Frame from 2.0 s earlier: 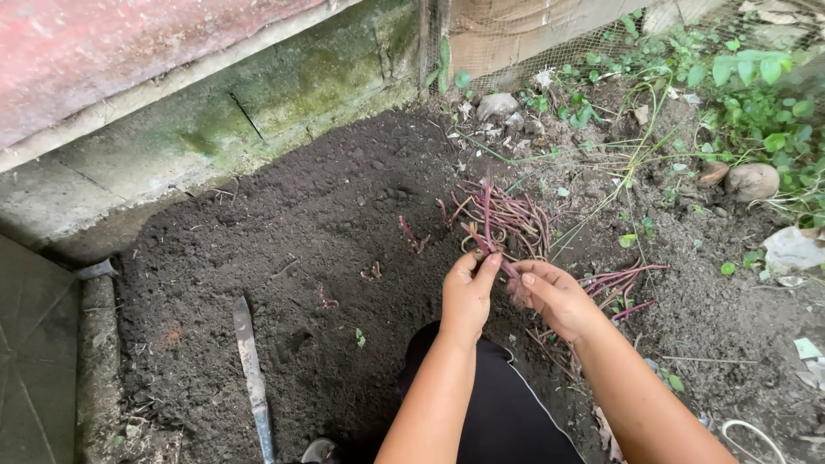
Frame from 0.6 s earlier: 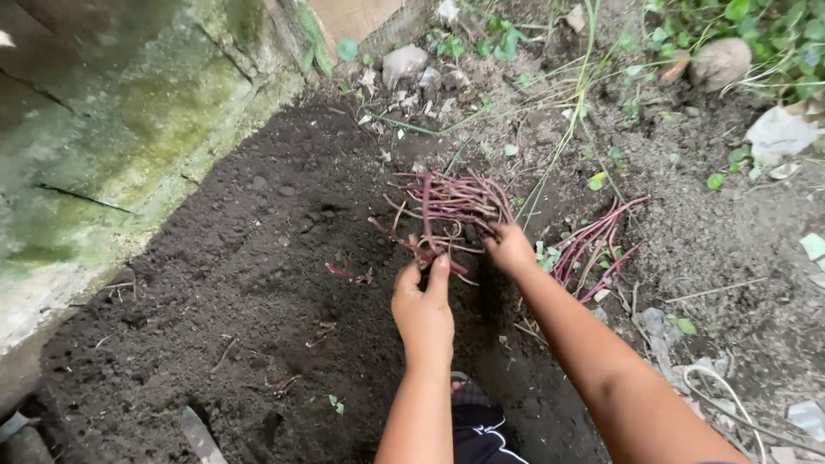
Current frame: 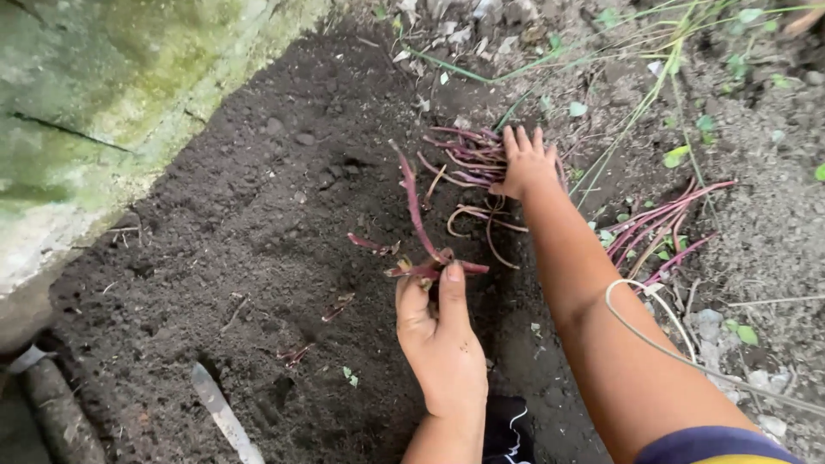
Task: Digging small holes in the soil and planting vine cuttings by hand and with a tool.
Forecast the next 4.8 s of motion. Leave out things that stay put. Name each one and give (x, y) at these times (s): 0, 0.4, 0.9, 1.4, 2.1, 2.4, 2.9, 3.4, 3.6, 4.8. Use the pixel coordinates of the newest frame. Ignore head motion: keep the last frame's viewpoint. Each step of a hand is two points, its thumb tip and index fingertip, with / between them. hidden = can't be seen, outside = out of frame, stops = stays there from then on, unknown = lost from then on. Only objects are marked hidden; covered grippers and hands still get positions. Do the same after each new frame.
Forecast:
small bunch of purple vine cuttings: (432, 255) (431, 252) (437, 248) (434, 253) (426, 254) (429, 251) (467, 248) (477, 248) (478, 260) outside
pile of purple vine cuttings: (483, 161) (488, 181) (490, 245) (491, 266) (516, 274) (510, 259) stops
left hand: (449, 269)/(462, 267) (450, 268)/(453, 263) (458, 262)/(454, 256) (450, 262)/(447, 256) (442, 262)/(439, 256) (447, 259)/(442, 253) (482, 260)/(472, 251) (489, 259)/(473, 251) (496, 273)/(478, 261) outside
right hand: (492, 190)/(506, 126) (500, 206)/(512, 188) (495, 283)/(513, 259) (480, 290)/(491, 257) (461, 304)/(449, 272) (496, 292)/(479, 270) (513, 273)/(516, 267) (502, 278)/(508, 276) (514, 267)/(520, 260) outside

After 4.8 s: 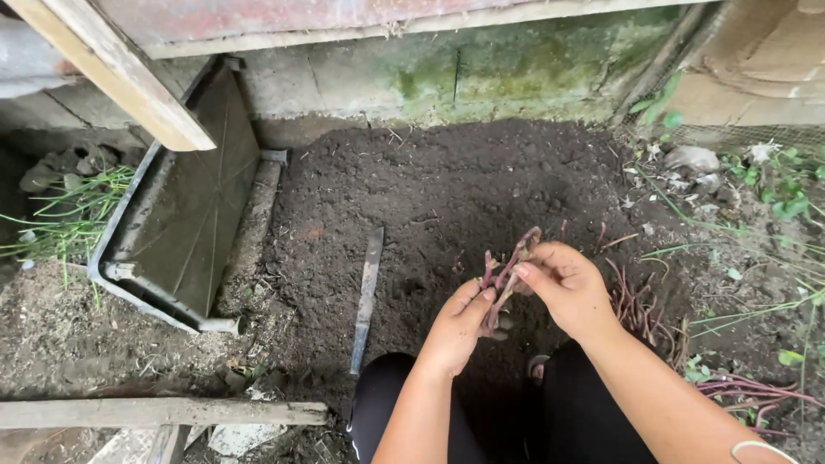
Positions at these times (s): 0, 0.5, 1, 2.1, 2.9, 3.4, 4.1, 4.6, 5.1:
small bunch of purple vine cuttings: (504, 275) (488, 266) (486, 270) (504, 269) (518, 255) stops
left hand: (493, 287)/(503, 288) (475, 281)/(483, 280) (476, 276)/(479, 268) (483, 292)/(491, 283) (475, 289)/(473, 272) (479, 289)/(475, 276) (483, 288)/(478, 284) stops
right hand: (516, 268)/(520, 256) (496, 266)/(498, 256) (494, 273)/(494, 262) (491, 285)/(479, 283) (511, 262)/(496, 252) (511, 264)/(496, 256) (497, 280)/(491, 256) (498, 271)/(496, 261) (493, 272)/(493, 260)

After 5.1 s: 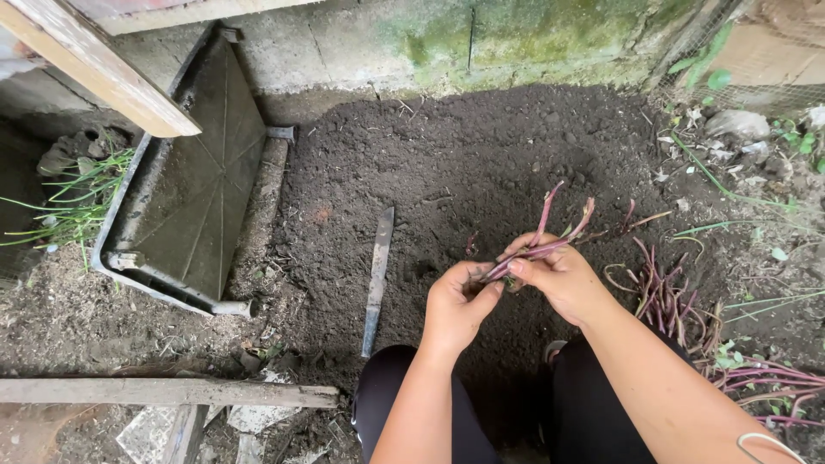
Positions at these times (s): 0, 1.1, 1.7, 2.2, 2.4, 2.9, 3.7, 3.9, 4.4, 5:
small bunch of purple vine cuttings: (532, 250) (537, 252) (538, 253) (534, 253) (536, 254) (536, 246) (530, 254) (524, 251) (475, 242) (440, 242)
left hand: (499, 285)/(493, 270) (490, 280)/(481, 257) (488, 274)/(484, 258) (484, 272)/(486, 266) (484, 271)/(486, 266) (483, 258)/(487, 259) (473, 260)/(475, 255) (462, 258)/(463, 251) (342, 282)/(345, 279) (416, 306)/(416, 287)
right hand: (508, 263)/(508, 250) (499, 261)/(500, 248) (503, 269)/(498, 249) (505, 279)/(497, 253) (506, 279)/(500, 254) (513, 266)/(506, 242) (504, 265)/(499, 244) (494, 261)/(492, 243) (451, 255)/(451, 243) (424, 254)/(428, 249)

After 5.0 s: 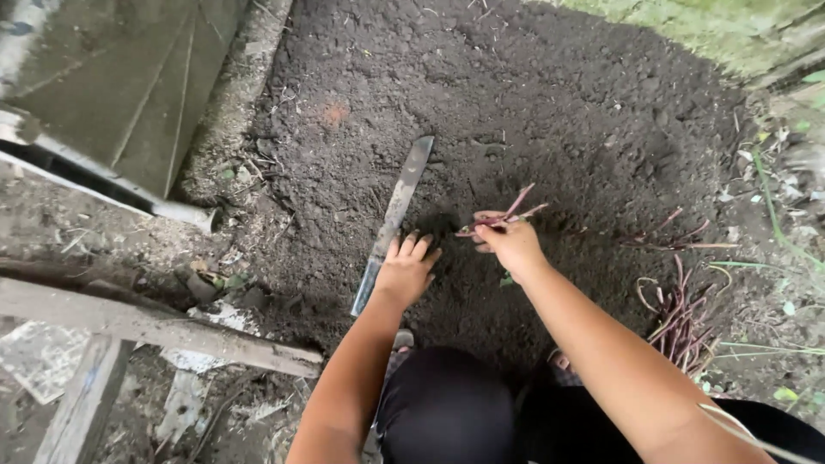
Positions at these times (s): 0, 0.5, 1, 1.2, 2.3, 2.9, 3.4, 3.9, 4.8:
small bunch of purple vine cuttings: (503, 219) (476, 209) (470, 213) (474, 213) (458, 208) (460, 209) (464, 219) stops
left hand: (431, 276)/(435, 252) (427, 256)/(433, 231) (422, 212)/(423, 200) (434, 213)/(434, 216) (455, 224)/(451, 216) (449, 230)/(446, 211) (433, 227)/(441, 199) (444, 239)/(444, 223) (453, 261)/(455, 247)
right hand: (474, 227)/(478, 219) (457, 219)/(456, 211) (453, 221)/(455, 214) (456, 223)/(459, 217) (488, 196)/(480, 185) (468, 235)/(458, 203) (460, 259)/(466, 239) (456, 245)/(464, 231) (462, 278)/(457, 258)

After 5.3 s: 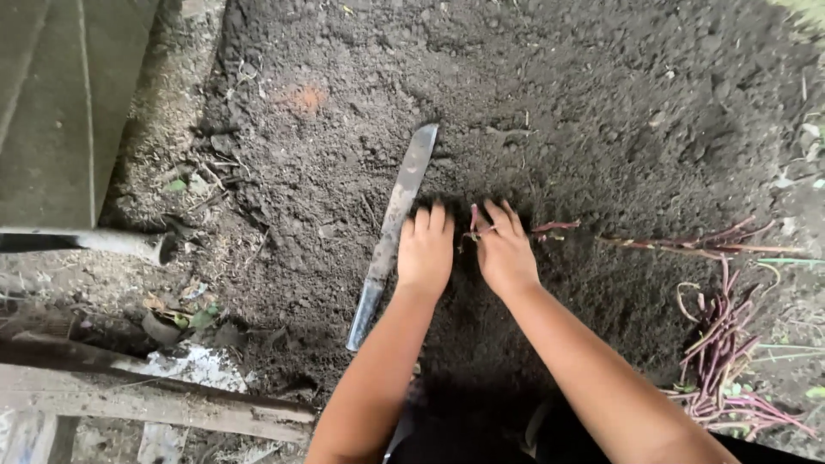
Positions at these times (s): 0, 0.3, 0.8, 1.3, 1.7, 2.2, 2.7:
machete: (393, 233) (393, 233) (393, 233) (393, 233) (392, 231) (423, 260) (449, 258)
left hand: (443, 230)/(447, 217) (450, 231)/(454, 214) (460, 264)/(450, 239) (435, 271)/(434, 240) (387, 305)/(361, 293) (428, 310)/(431, 323) (408, 266)/(395, 213)
right hand: (481, 239)/(475, 211) (480, 239)/(472, 218) (465, 264)/(469, 240) (469, 279)/(472, 247) (465, 294)/(460, 273) (426, 298)/(424, 297) (467, 323)/(475, 292)

